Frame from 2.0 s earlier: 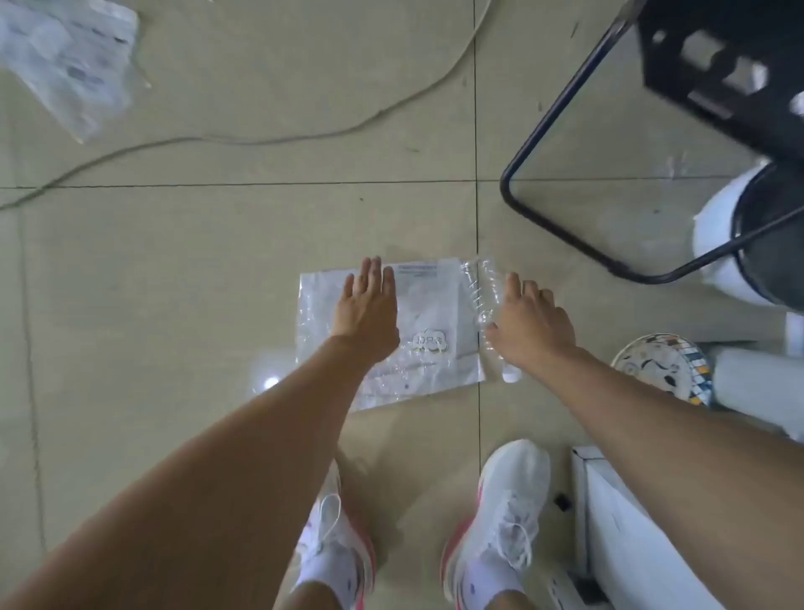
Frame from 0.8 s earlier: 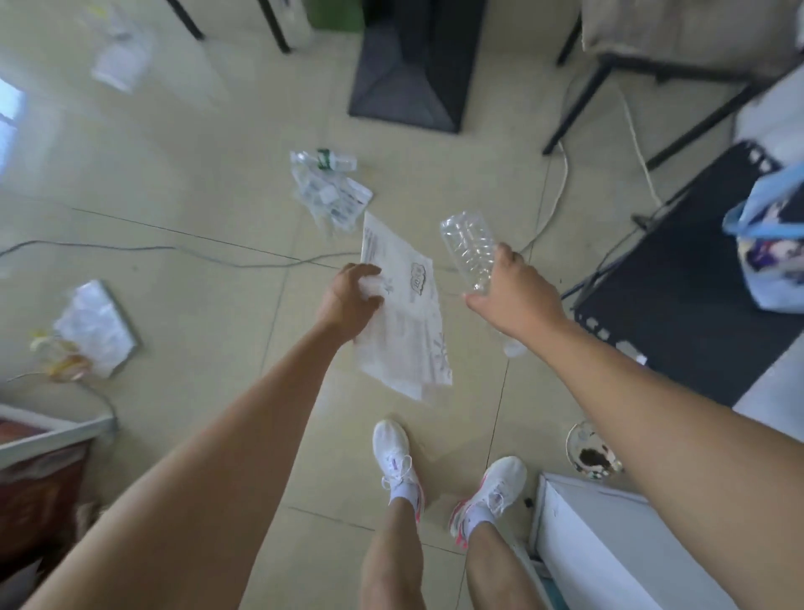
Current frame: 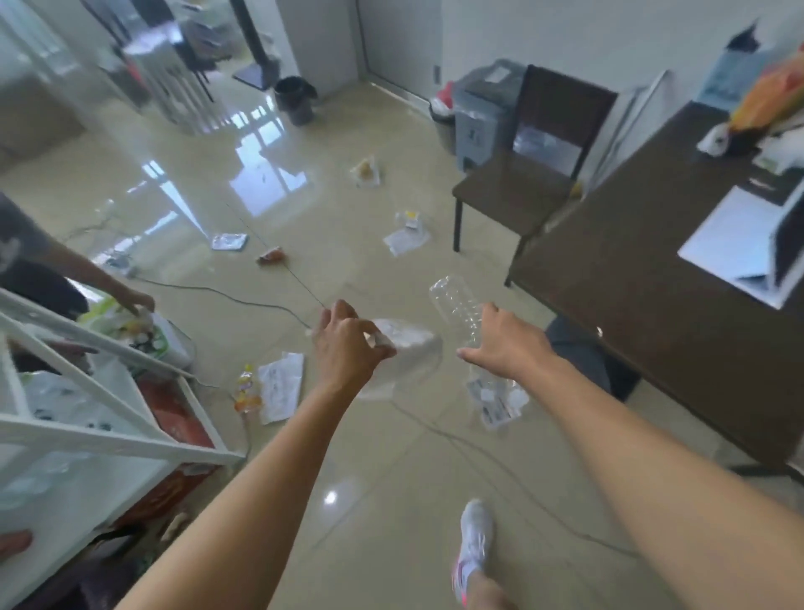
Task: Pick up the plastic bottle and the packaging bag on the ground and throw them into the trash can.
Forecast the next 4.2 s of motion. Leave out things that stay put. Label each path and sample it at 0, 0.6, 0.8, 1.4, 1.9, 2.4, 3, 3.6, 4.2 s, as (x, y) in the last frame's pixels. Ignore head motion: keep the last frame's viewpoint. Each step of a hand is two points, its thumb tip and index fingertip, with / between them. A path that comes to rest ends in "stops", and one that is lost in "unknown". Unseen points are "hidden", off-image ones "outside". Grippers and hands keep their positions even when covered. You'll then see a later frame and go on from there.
translucent white packaging bag: (400, 358) (285, 213) (251, 175) (259, 85) (265, 60) (260, 60) (230, 53) (214, 21) outside
clear plastic bottle with white cap: (467, 322) (325, 145) (291, 111) (292, 29) (291, 15) (282, 20) (245, 18) outside outside
left hand: (396, 351)/(380, 340) (259, 178)/(253, 187) (224, 149)/(223, 153) (238, 65)/(238, 72) (247, 44)/(249, 52) (241, 45)/(242, 55) (210, 39)/(214, 48) (197, 9)/(199, 16) outside
right hand: (458, 348)/(485, 317) (309, 164)/(333, 136) (278, 127)/(302, 104) (283, 37)/(303, 27) (282, 22)/(301, 16) (275, 29)/(290, 25) (241, 24)/(254, 19) outside outside

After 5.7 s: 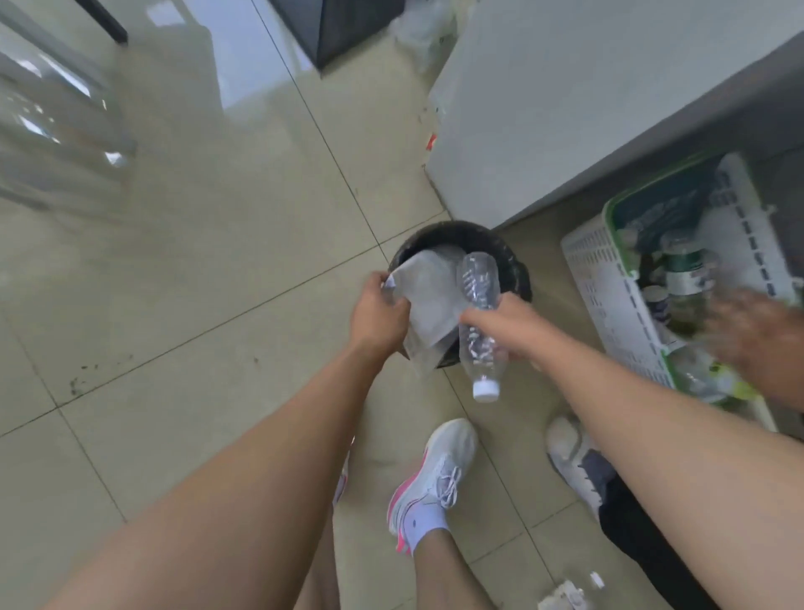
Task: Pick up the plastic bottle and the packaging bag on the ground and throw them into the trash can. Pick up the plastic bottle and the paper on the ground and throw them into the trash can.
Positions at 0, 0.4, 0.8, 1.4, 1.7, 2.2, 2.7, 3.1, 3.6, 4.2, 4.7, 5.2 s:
translucent white packaging bag: (430, 302) (432, 322) (436, 283) stops
clear plastic bottle with white cap: (481, 322) (467, 309) (473, 263) hidden hidden hidden hidden hidden hidden hidden hidden hidden
left hand: (399, 298)/(399, 283) (420, 302)/(403, 272) (440, 303)/(418, 266) unknown
right hand: (460, 318)/(482, 312) (449, 283)/(476, 286) (509, 290)/(523, 288) unknown

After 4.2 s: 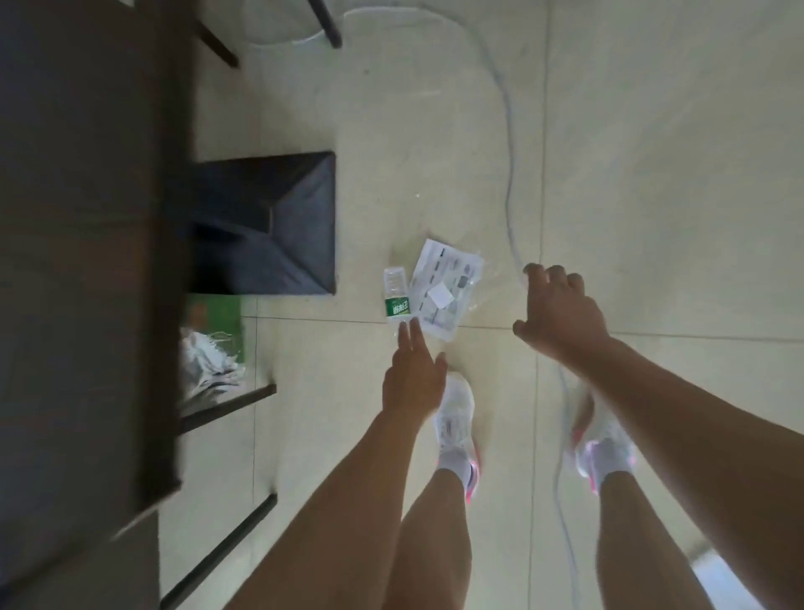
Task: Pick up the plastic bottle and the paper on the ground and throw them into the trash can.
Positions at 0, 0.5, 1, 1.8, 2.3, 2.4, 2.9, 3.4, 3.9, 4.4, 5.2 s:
green-label water bottle: (397, 302) (395, 302) (405, 306) (441, 296) (468, 275) (463, 270) outside hidden outside outside outside
printed paper in clear wrapper: (443, 288) (443, 288) (445, 295) (501, 293) (656, 208) (731, 166) hidden hidden hidden hidden outside
left hand: (441, 348)/(411, 315) (416, 302)/(388, 295) (416, 304)/(397, 298) (463, 301)/(439, 297) (511, 271)/(463, 284) (516, 267)/(446, 283) unknown
right hand: (523, 323)/(534, 273) (446, 280)/(460, 232) (464, 271)/(464, 266) (536, 283)/(527, 277) (705, 193)/(709, 180) (797, 152)/(778, 128) unknown

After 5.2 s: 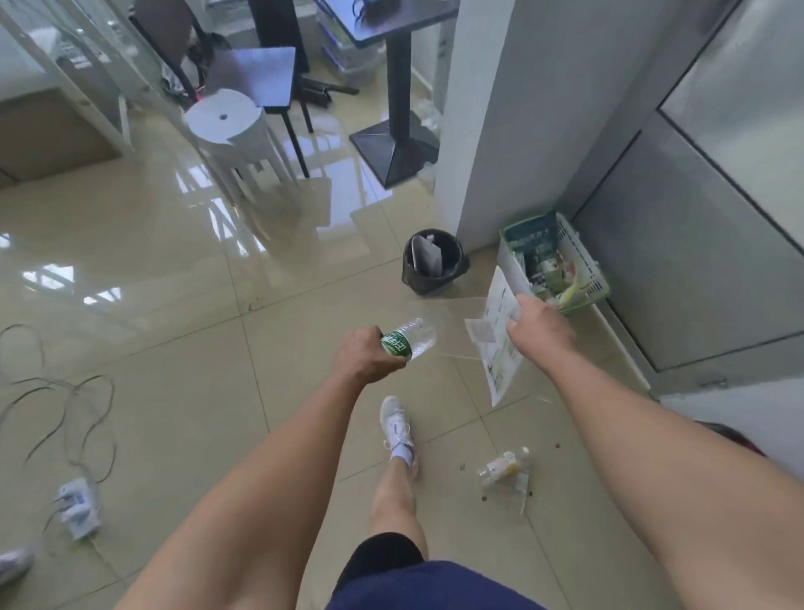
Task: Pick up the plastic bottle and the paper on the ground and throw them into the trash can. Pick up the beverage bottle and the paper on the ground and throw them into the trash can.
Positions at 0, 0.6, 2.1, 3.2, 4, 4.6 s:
green-label water bottle: (398, 343) (434, 235) (428, 267) stops
printed paper in clear wrapper: (500, 336) (465, 232) (432, 251) stops
left hand: (406, 359)/(385, 349) (444, 224)/(430, 228) (377, 236)/(358, 229) outside outside outside
right hand: (516, 318)/(516, 320) (473, 205)/(464, 210) (417, 201)/(414, 185) (213, 533)/outside outside outside

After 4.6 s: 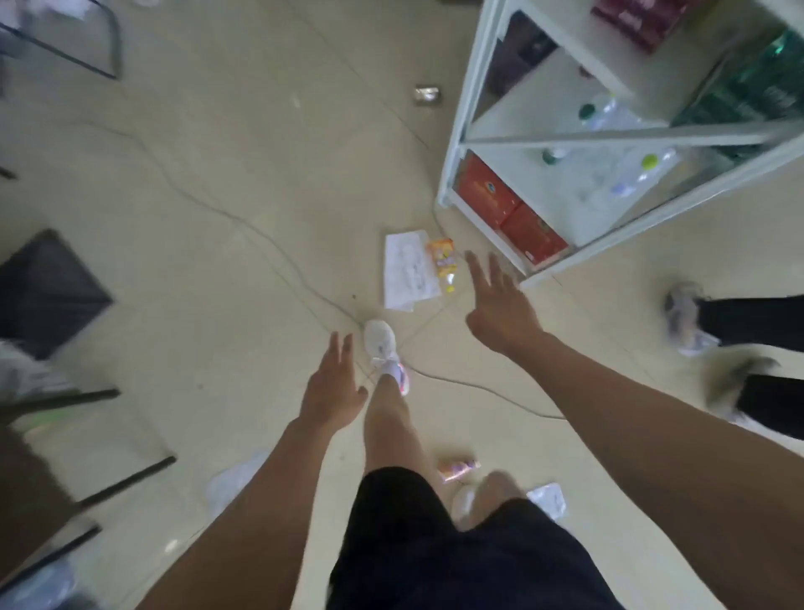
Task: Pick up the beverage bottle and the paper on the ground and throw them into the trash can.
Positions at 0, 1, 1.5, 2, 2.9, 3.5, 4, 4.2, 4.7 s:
white LEISURE WEAR paper bag: (410, 268) (406, 258) (327, 175) (231, 172) outside outside outside outside outside
orange-label beverage bottle: (443, 262) (437, 249) (391, 122) (325, 42) outside outside outside outside outside
left hand: (362, 389)/(346, 335) (387, 261)/(386, 260) (310, 188)/(311, 187) (205, 200)/(195, 197) outside outside outside outside outside
right hand: (484, 319)/(471, 254) (422, 243)/(443, 238) (372, 108)/(399, 91) (301, 22)/outside outside outside outside outside outside

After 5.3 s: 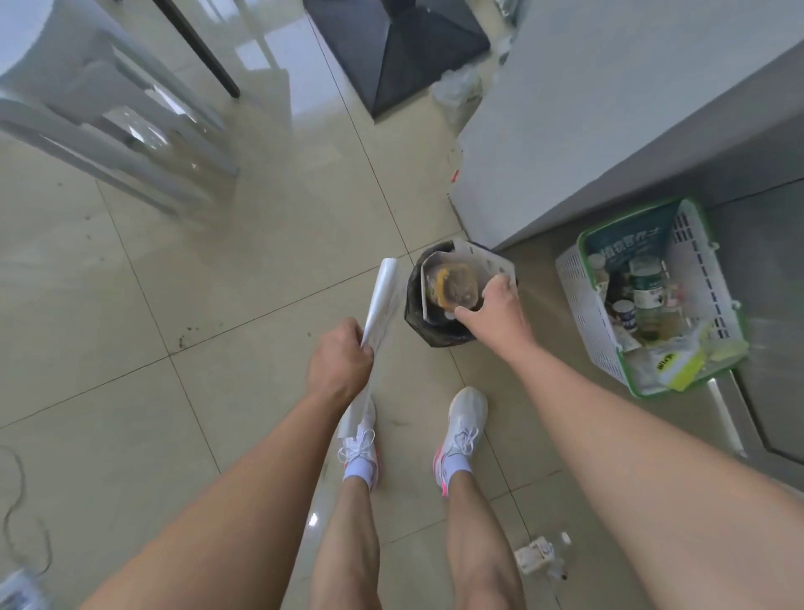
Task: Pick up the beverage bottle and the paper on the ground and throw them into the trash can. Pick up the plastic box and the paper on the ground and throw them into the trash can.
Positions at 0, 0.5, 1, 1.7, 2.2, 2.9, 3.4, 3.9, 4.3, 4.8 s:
white LEISURE WEAR paper bag: (374, 330) (466, 313) (517, 344) (485, 303) (489, 284) (475, 285) (475, 285) (475, 285) hidden hidden
left hand: (359, 342)/(357, 345) (421, 303)/(429, 294) (489, 315)/(483, 310) (469, 310)/(474, 292) (478, 321)/(479, 308) (550, 427)/(602, 377) outside outside outside outside
right hand: (458, 308)/(488, 293) (489, 304)/(504, 319) (519, 342)/(512, 331) (478, 257)/(459, 283) (509, 276)/(499, 288) (741, 482)/(788, 439) outside outside outside outside

